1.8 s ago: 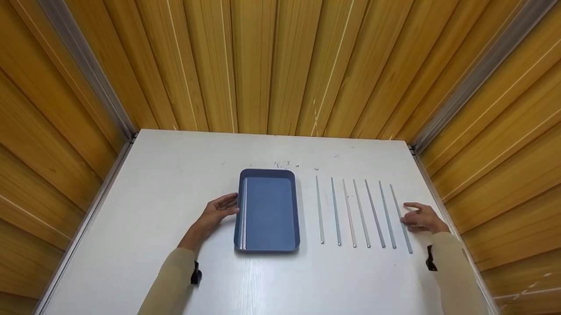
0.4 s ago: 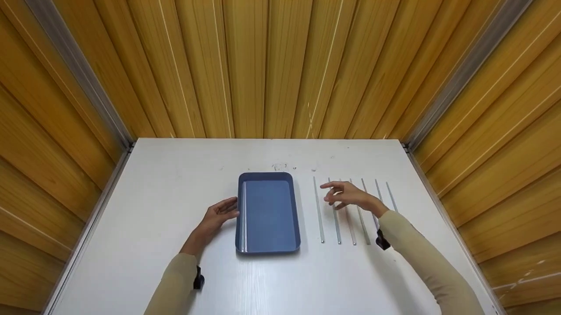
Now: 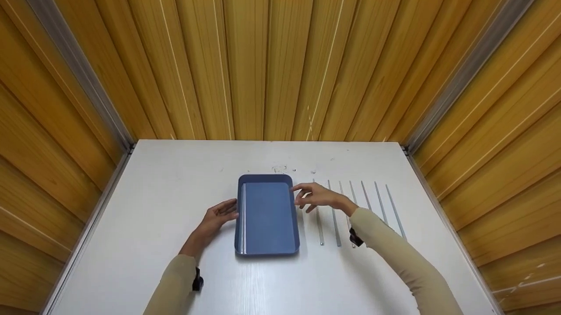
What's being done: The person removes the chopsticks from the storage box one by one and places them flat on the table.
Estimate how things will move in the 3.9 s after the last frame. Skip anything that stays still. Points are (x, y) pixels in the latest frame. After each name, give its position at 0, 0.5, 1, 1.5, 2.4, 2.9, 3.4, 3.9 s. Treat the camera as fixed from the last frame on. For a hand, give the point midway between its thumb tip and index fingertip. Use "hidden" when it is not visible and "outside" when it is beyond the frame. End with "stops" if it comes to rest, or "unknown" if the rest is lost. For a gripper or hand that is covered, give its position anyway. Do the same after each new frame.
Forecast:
pink chopstick: (245, 218) (245, 218) (245, 218) (245, 218) (247, 218) (250, 218) (252, 215) (258, 211)
right hand: (297, 199) (273, 205) (252, 209) (250, 209) (251, 210) (252, 210) (255, 206) (261, 203)

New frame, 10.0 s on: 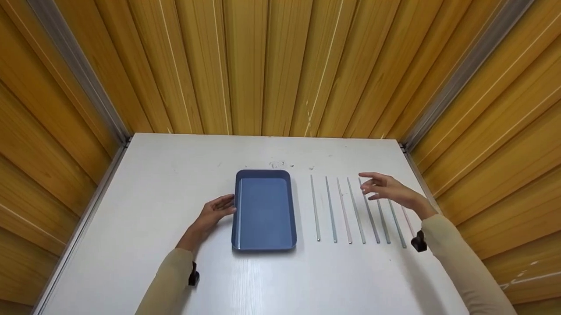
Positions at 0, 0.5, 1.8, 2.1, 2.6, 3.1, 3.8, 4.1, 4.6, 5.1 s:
light blue chopstick: (240, 213) (240, 213) (240, 213) (240, 213) (245, 213) (250, 214) (259, 211) (267, 209) (289, 203) (307, 199)
right hand: (367, 187) (329, 190) (248, 206) (245, 207) (248, 208) (251, 209) (261, 205) (269, 202) (291, 196) (310, 193)

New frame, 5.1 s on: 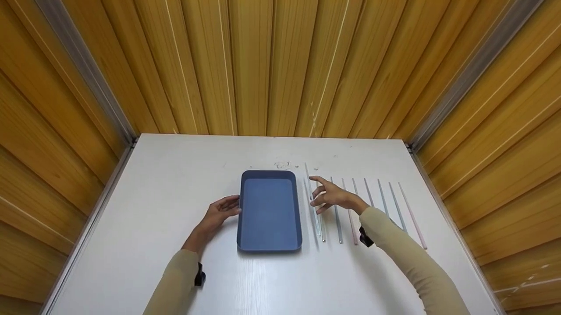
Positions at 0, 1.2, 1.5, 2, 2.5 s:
light blue chopstick: (313, 200) (307, 210) stops
right hand: (315, 194) (310, 206) stops

